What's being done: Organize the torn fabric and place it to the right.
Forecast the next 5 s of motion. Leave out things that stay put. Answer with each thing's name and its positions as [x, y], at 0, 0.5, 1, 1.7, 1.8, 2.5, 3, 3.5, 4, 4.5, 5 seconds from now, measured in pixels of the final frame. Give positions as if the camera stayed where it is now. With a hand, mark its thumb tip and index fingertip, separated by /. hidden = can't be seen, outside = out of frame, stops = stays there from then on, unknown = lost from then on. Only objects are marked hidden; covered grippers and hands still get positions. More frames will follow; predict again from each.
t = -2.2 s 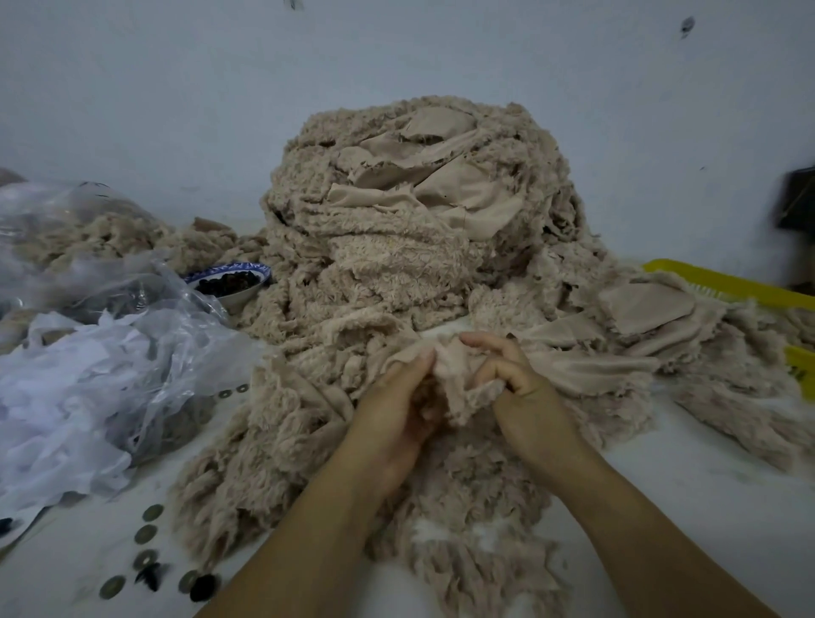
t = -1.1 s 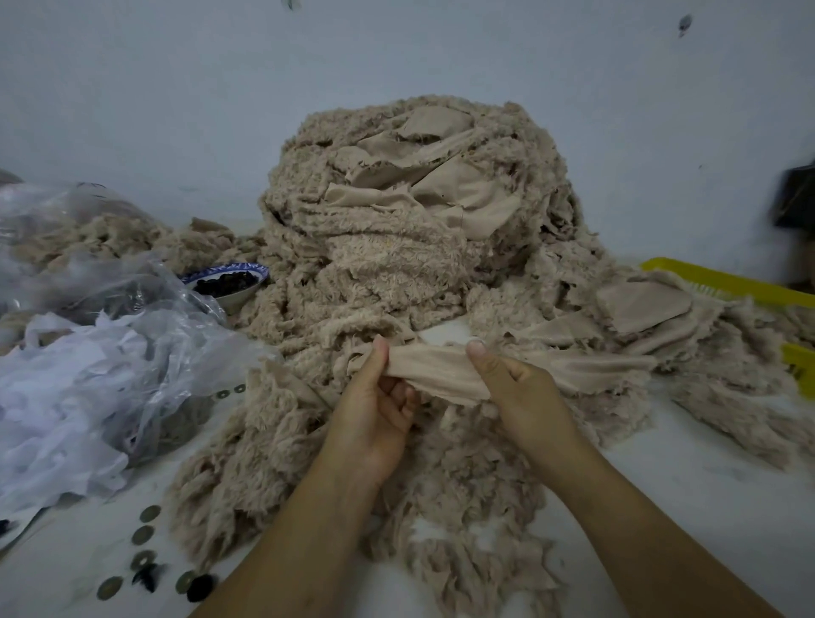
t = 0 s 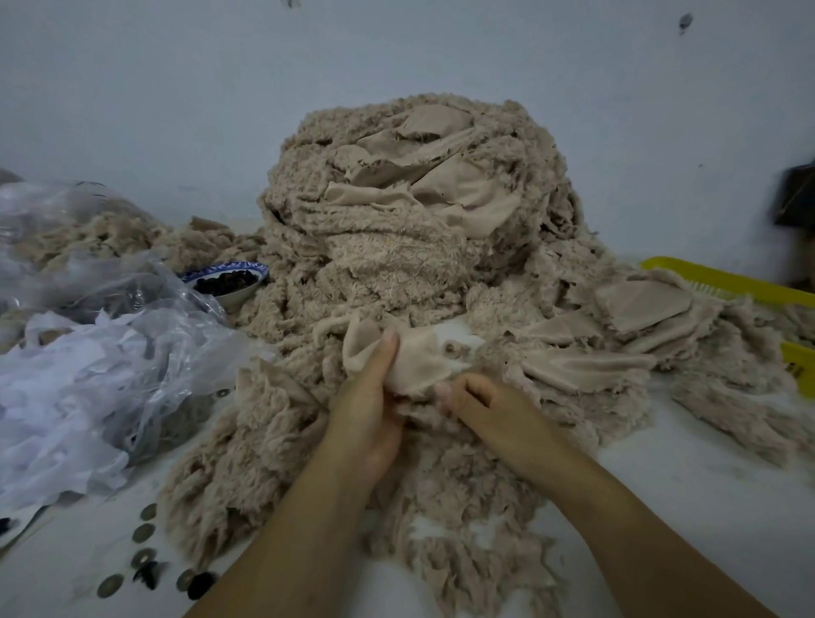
beige plush fabric piece: [410, 361] [415, 358] [426, 374] [425, 373] [427, 375] [416, 373] [396, 363] [433, 397] [475, 383] [413, 380] [447, 384]
crumpled beige plush fabric sheet: [252, 446] [253, 444] [257, 443] [257, 442] [257, 442] [255, 444] [247, 444] [252, 445] [244, 435] [283, 426] [234, 429]
left hand: [400, 332]/[423, 340] [423, 339]/[447, 344] [447, 378]/[454, 373] [430, 372]/[453, 350] [430, 370]/[454, 350] [412, 364]/[439, 344] [400, 353]/[412, 336] [400, 345]/[420, 343] [351, 355]/[343, 359] [410, 366]/[430, 365] [303, 349]/[317, 361]
right hand: [434, 385]/[445, 416] [419, 387]/[428, 413] [446, 362]/[433, 389] [479, 333]/[449, 368] [459, 344]/[451, 382] [488, 340]/[498, 355] [481, 346]/[496, 369] [452, 367]/[483, 404] [524, 333]/[521, 371] [431, 390]/[421, 365] [519, 339]/[515, 373]

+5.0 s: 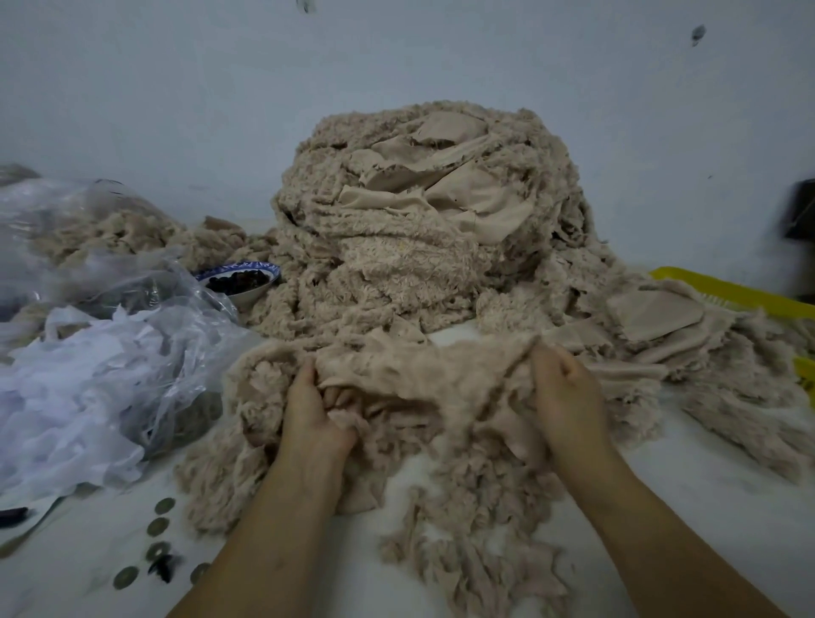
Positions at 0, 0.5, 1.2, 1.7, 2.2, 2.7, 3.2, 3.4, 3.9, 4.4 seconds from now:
beige plush fabric piece: [458, 389] [493, 401] [448, 392] [466, 410] [453, 414] [463, 410] [454, 409] [453, 408] [430, 417] [471, 396]
crumpled beige plush fabric sheet: [248, 427] [274, 429] [269, 432] [270, 431] [268, 432] [269, 432] [270, 431] [271, 432] [264, 432] [263, 433]
left hand: [316, 350]/[330, 362] [492, 382]/[481, 350] [394, 337]/[434, 347] [468, 365]/[472, 360] [439, 351]/[459, 377] [432, 339]/[455, 371] [450, 346]/[465, 362] [454, 360]/[462, 367] [378, 352]/[383, 354] [376, 362]/[377, 350]
right hand: [532, 346]/[528, 380] [512, 341]/[505, 396] [501, 354]/[493, 371] [503, 347]/[477, 390] [482, 360]/[455, 361] [547, 328]/[534, 382] [457, 376]/[469, 391] [449, 379]/[459, 399] [458, 374]/[444, 406] [514, 335]/[474, 354]

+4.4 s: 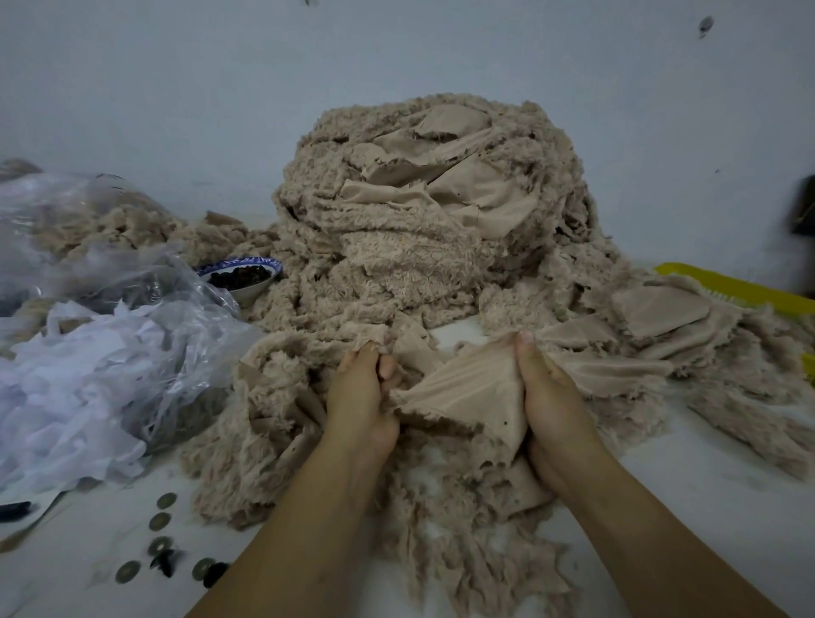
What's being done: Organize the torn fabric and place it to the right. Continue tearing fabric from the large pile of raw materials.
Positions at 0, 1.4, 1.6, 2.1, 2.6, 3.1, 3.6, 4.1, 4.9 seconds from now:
beige plush fabric piece: [474, 392] [529, 352] [502, 358] [466, 389] [473, 399] [580, 303] [601, 343] stops
left hand: [378, 358]/[380, 346] [493, 366]/[493, 416] [468, 355]/[473, 392] [407, 332]/[423, 338] [449, 348]/[473, 358] [365, 338]/[400, 355] [424, 376]/[429, 367] [448, 380]/[455, 352] [447, 402]/[469, 354]
right hand: [518, 331]/[477, 350] [576, 318]/[534, 318] [539, 320]/[490, 329] [496, 348]/[475, 375] [463, 366]/[454, 346] [599, 311]/[540, 313] [443, 389]/[434, 396] [490, 388]/[494, 394] [453, 397]/[437, 389]

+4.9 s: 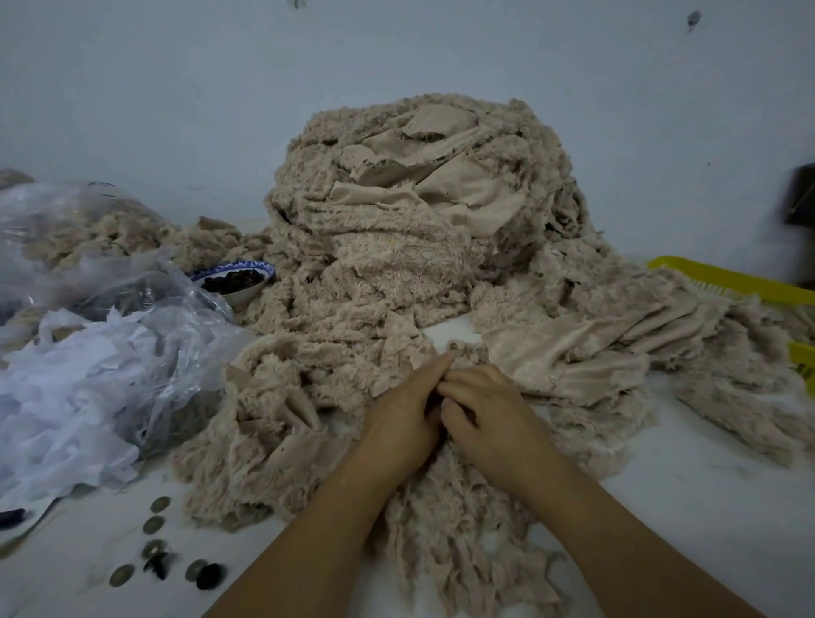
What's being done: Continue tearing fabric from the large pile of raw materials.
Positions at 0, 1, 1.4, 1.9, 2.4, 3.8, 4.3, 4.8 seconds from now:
beige plush fabric piece: hidden hidden [450, 371] [488, 355] [493, 338] [402, 356] [417, 358] [457, 353]
left hand: [438, 399]/[458, 352] [457, 372]/[440, 333] [429, 361]/[439, 358] [420, 385]/[426, 373] [386, 359]/[376, 338] [373, 341]/[408, 321] [408, 359]/[420, 341] [395, 369]/[367, 376]
right hand: [442, 394]/[427, 387] [480, 350]/[464, 361] [467, 353]/[445, 395] [511, 331]/[499, 350] [542, 327]/[534, 323] [518, 350]/[503, 330] [484, 344]/[480, 372] [554, 324]/[531, 323]

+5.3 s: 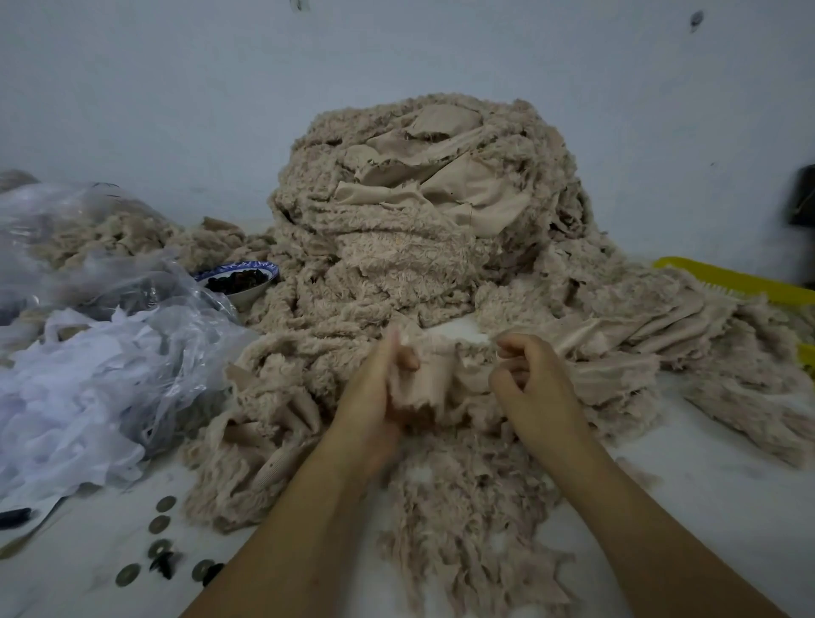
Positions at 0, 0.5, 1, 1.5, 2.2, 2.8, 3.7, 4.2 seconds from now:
beige plush fabric piece: [433, 376] [458, 375] [455, 378] [443, 376] [425, 371] [479, 364] [474, 381] [431, 348]
left hand: [404, 329]/[424, 365] [436, 365]/[454, 341] [416, 342]/[440, 349] [393, 338]/[431, 341] [364, 321]/[439, 349] [458, 367]/[453, 395] [441, 358]/[448, 378] [402, 335]/[432, 333]
right hand: [491, 365]/[492, 339] [489, 354]/[477, 372] [503, 338]/[469, 344] [509, 339]/[474, 353] [489, 342]/[471, 367] [504, 329]/[455, 347] [488, 343]/[466, 353] [436, 389]/[437, 396]

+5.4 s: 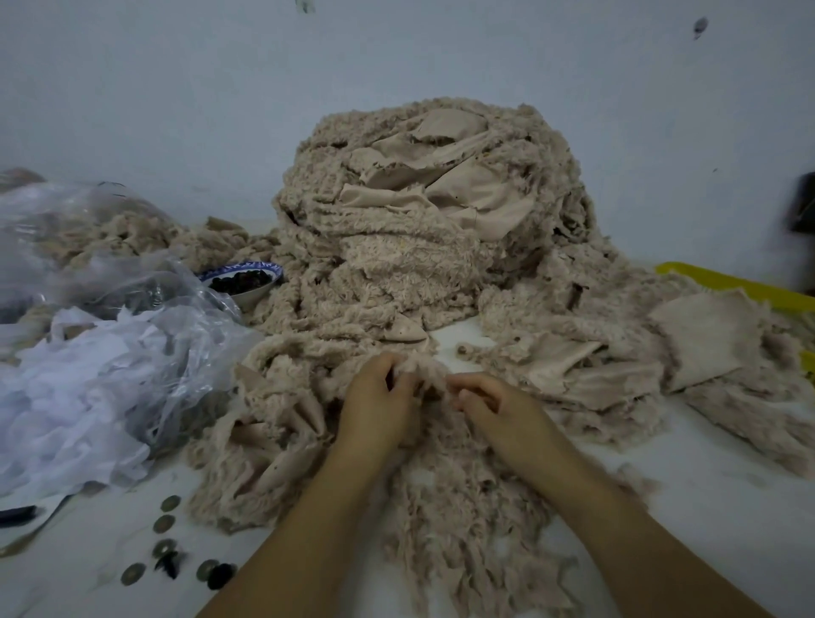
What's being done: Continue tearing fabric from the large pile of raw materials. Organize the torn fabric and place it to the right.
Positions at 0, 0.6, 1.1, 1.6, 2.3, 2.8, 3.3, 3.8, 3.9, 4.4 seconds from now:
beige plush fabric piece: hidden [485, 372] [473, 361] [464, 373] [417, 360] [442, 370] [432, 366] [418, 329] [426, 331] [477, 370]
crumpled beige plush fabric sheet: [270, 433] [288, 435] [269, 440] stops
left hand: [409, 367]/[416, 374] [433, 396]/[444, 381] [406, 369]/[400, 322] [437, 369]/[450, 375] [377, 340]/[410, 340] [403, 349]/[428, 346] [378, 352]/[412, 347] [370, 331]/[411, 315] [383, 329]/[425, 312] [431, 336]/[460, 355]
right hand: [454, 387]/[443, 375] [513, 353]/[519, 333] [548, 352]/[537, 337] [502, 346]/[471, 361] [471, 368]/[470, 350] [481, 347]/[459, 354] [524, 340]/[518, 368] [471, 364]/[480, 360] [468, 363]/[464, 357] [506, 340]/[481, 339]

